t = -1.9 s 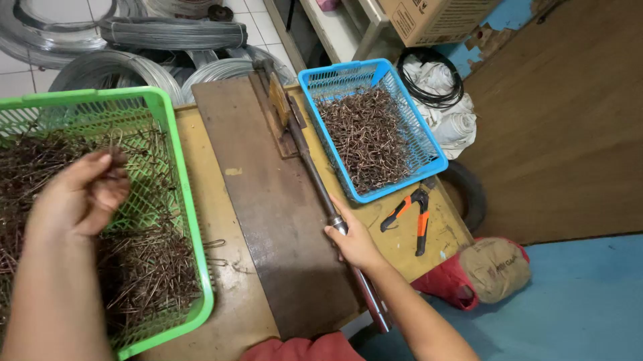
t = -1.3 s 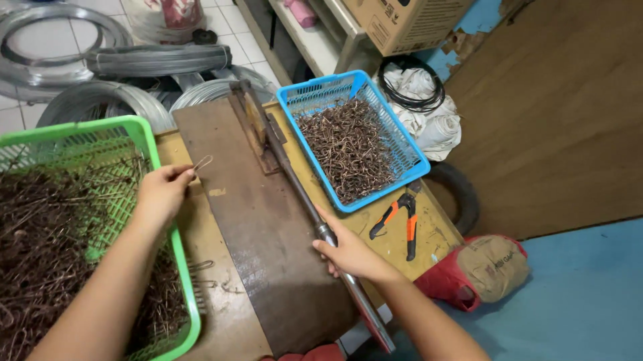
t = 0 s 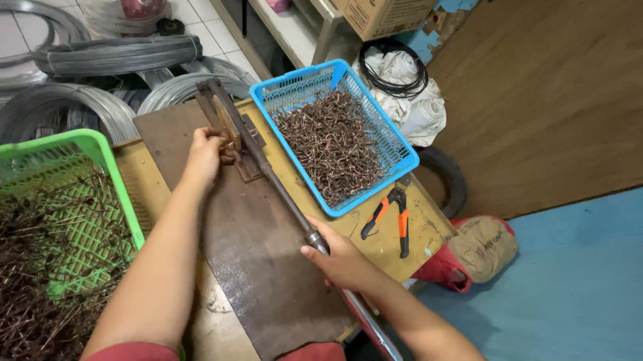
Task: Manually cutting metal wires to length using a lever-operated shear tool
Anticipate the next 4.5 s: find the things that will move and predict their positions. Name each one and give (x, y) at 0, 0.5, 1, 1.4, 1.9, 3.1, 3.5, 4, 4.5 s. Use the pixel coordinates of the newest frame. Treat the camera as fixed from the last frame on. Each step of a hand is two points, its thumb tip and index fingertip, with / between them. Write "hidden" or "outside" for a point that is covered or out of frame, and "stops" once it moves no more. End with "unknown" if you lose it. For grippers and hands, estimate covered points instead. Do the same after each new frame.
left hand: (225, 137)/(219, 130) (226, 144)/(223, 143) (228, 144)/(226, 139) (226, 138)/(219, 135) (331, 178)/(327, 147) (327, 185)/(330, 152) (326, 185)/(331, 151) (318, 170)/(315, 144) (224, 143)/(220, 145)
right hand: (303, 250)/(305, 219) (306, 250)/(307, 222) (304, 251)/(304, 214) (304, 251)/(303, 216) (296, 254)/(300, 230) (301, 245)/(311, 253) (303, 242)/(309, 249) (298, 242)/(306, 252) (293, 246)/(304, 234)

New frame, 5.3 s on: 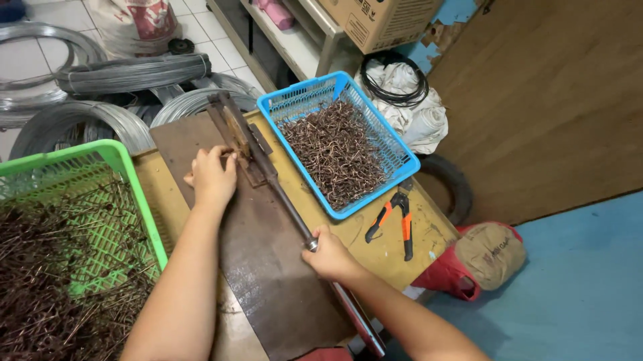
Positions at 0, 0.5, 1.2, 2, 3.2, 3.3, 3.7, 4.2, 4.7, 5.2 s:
looped copper-coloured wire piece: (236, 153) (237, 154) (247, 177) hidden hidden hidden hidden hidden hidden hidden
left hand: (233, 156)/(230, 153) (232, 155)/(230, 152) (238, 181)/(239, 180) (229, 188)/(201, 193) (132, 241)/(100, 216) (148, 241)/(117, 213) (140, 236)/(139, 238) (119, 232)/(102, 239) (132, 233)/(130, 230) (128, 228)/(117, 199)
right hand: (303, 255)/(315, 240) (304, 266)/(312, 260) (320, 247)/(314, 225) (314, 251)/(312, 242) (313, 257)/(312, 219) stops

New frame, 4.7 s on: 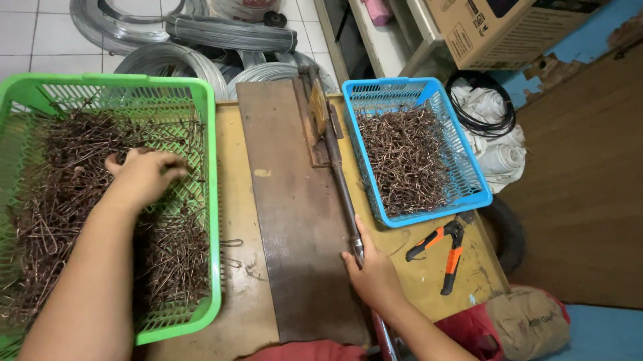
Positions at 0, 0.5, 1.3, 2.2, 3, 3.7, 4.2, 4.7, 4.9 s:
long steel shear lever: (350, 214) (349, 213) (349, 214) (350, 213) (369, 189) (365, 200) (359, 208) stops
looped copper-coloured wire piece: hidden hidden (197, 155) (269, 171) (313, 128) (312, 126) stops
left hand: (188, 172)/(187, 169) (188, 166)/(186, 136) (191, 162)/(193, 157) (254, 174)/(255, 167) (307, 126)/(305, 125) (306, 123)/(302, 118) (309, 124)/(307, 120) (310, 124)/(308, 119) (294, 104)/(281, 96)
right hand: (346, 256)/(358, 217) (346, 256)/(358, 217) (347, 254)/(358, 218) (343, 254)/(354, 215) (371, 237)/(374, 192) (365, 245)/(370, 204) (356, 246)/(364, 211) (355, 244)/(361, 209) (348, 246)/(359, 224)

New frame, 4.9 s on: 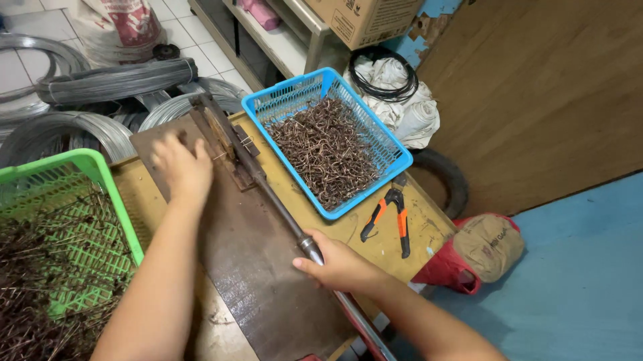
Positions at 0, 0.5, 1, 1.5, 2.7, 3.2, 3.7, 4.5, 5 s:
looped copper-coloured wire piece: (224, 154) (224, 154) hidden hidden hidden hidden (220, 161) (220, 160) (228, 167)
left hand: (197, 141)/(180, 137) (327, 184)/(322, 147) (324, 185)/(321, 151) (323, 185)/(320, 146) (329, 198)/(325, 161) (271, 178)/(265, 166) (216, 157)/(214, 156) (217, 157)/(216, 155) (219, 169)/(222, 165)
right hand: (296, 261)/(303, 233) (286, 254)/(299, 254) (290, 251)/(305, 254) (292, 249)/(304, 255) (296, 253)/(301, 257) (292, 252)/(301, 256) (290, 261)/(300, 255) (288, 259)/(297, 250) (289, 248)/(294, 220)

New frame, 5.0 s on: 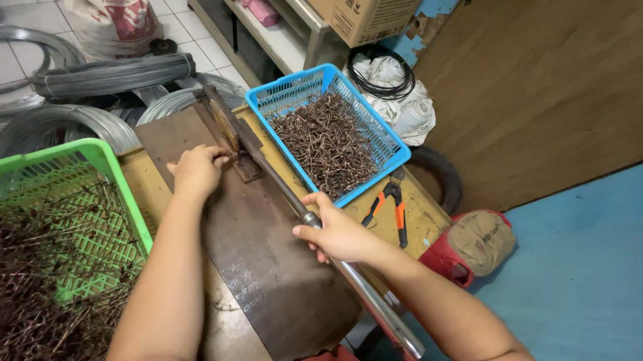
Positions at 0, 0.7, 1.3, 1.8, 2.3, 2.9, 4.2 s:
long steel shear lever: (291, 199) (294, 211) (296, 213) (296, 213) (295, 214) (293, 212) (299, 196)
looped copper-coloured wire piece: (235, 156) (194, 165) hidden hidden hidden hidden hidden
looped copper-coloured wire piece: hidden hidden hidden hidden hidden (75, 229) (219, 153)
left hand: (225, 159)/(227, 155) (182, 167)/(183, 164) (146, 136)/(152, 131) (142, 143)/(128, 127) (149, 263)/(124, 240) (73, 237)/(69, 227) (216, 162)/(214, 157)
right hand: (297, 232)/(301, 206) (299, 241)/(307, 224) (300, 240)/(307, 223) (302, 241)/(300, 203) (300, 241)/(296, 205) (301, 242)/(298, 206) (311, 235)/(303, 191)

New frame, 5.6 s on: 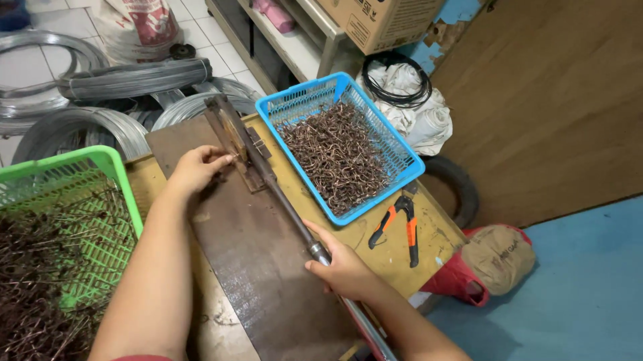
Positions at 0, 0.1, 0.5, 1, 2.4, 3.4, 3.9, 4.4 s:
left hand: (233, 158)/(231, 156) (235, 159)/(233, 165) (234, 156)/(232, 159) (235, 157)/(234, 157) (342, 203)/(339, 167) (337, 206)/(336, 165) (256, 157)/(245, 146) (222, 158)/(223, 157)
right hand: (310, 264)/(303, 219) (308, 266)/(302, 221) (304, 267)/(299, 221) (302, 264)/(301, 222) (296, 262)/(310, 262) (307, 262)/(313, 263) (300, 258)/(312, 260) (298, 266)/(310, 241)

